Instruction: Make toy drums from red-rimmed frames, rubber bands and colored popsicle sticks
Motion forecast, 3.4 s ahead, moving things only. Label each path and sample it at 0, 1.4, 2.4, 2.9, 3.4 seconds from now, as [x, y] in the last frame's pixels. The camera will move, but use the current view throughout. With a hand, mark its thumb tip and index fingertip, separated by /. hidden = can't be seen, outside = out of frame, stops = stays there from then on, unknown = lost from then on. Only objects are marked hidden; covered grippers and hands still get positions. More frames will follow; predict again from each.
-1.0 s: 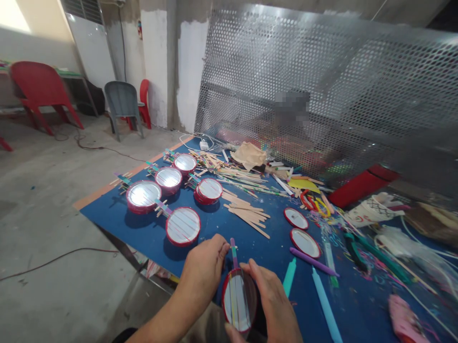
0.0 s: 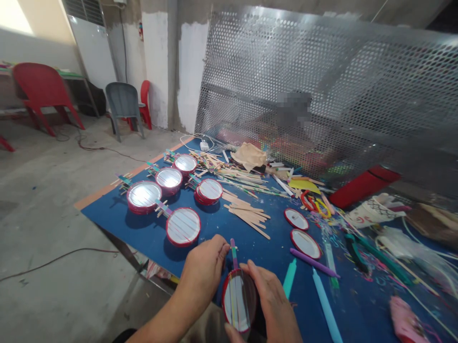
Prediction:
red-rimmed toy drum with purple stick handle: [238, 300] [238, 300] [240, 299] [244, 295] [252, 250]
left hand: [225, 244]/[221, 259] [224, 244]/[223, 260] [226, 242]/[227, 258] [217, 238]/[221, 248] [227, 253]/[230, 261]
right hand: [236, 315]/[249, 262] [235, 314]/[247, 264] [237, 311]/[250, 264] [242, 298]/[259, 257] [248, 248]/[261, 204]

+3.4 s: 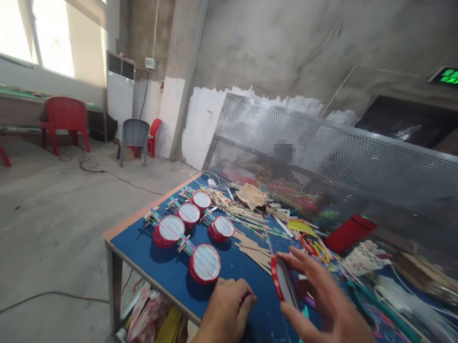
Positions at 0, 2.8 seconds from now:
red-rimmed toy drum with purple stick handle: [283, 284] [227, 224]
left hand: [249, 294]/[253, 304] [255, 311]/[259, 319]
right hand: [280, 283]/[284, 244] [247, 253]/[232, 228]

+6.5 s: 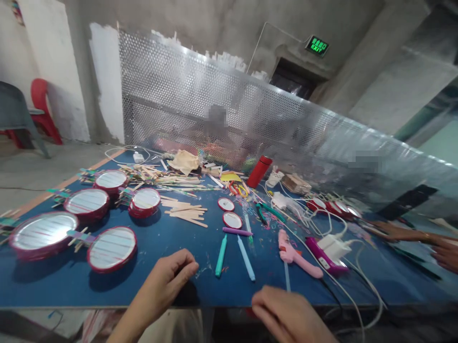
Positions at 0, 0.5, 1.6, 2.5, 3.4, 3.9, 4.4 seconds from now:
wooden popsicle stick: hidden hidden [187, 244] [187, 266] [191, 266] stops
left hand: [197, 261]/[189, 277] [188, 249]/[183, 270] [186, 247]/[187, 249] [193, 252]/[192, 251] [199, 252]/[191, 265] stops

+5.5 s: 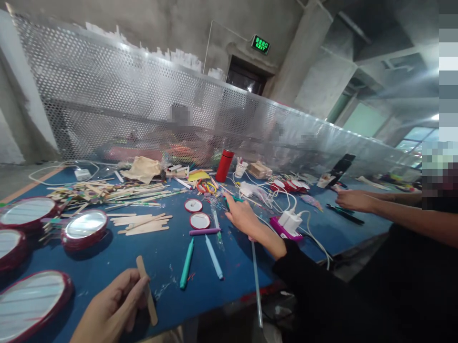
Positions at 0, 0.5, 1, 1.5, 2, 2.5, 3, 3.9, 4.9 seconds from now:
wooden popsicle stick: [147, 291] [142, 298] [144, 300] [145, 301] [143, 306] [147, 311] [147, 310] stops
purple marker: [205, 232] [205, 232] [203, 235] [202, 241] [207, 235] [196, 315] [174, 295] [171, 301] [171, 300]
left hand: [149, 276]/[141, 303] [148, 277]/[142, 299] [150, 278]/[148, 295] [150, 279]/[148, 295] [148, 283]/[142, 303] [149, 291]/[143, 311] [150, 292]/[139, 314] [149, 289]/[141, 311] [149, 289]/[141, 311]
right hand: [224, 213]/[225, 205] [227, 219]/[230, 217] [209, 235]/[211, 232] [204, 242]/[207, 241] [203, 236]/[209, 235] [185, 298]/[188, 290] [167, 283]/[167, 283] [164, 288]/[165, 286] [162, 288]/[164, 287]

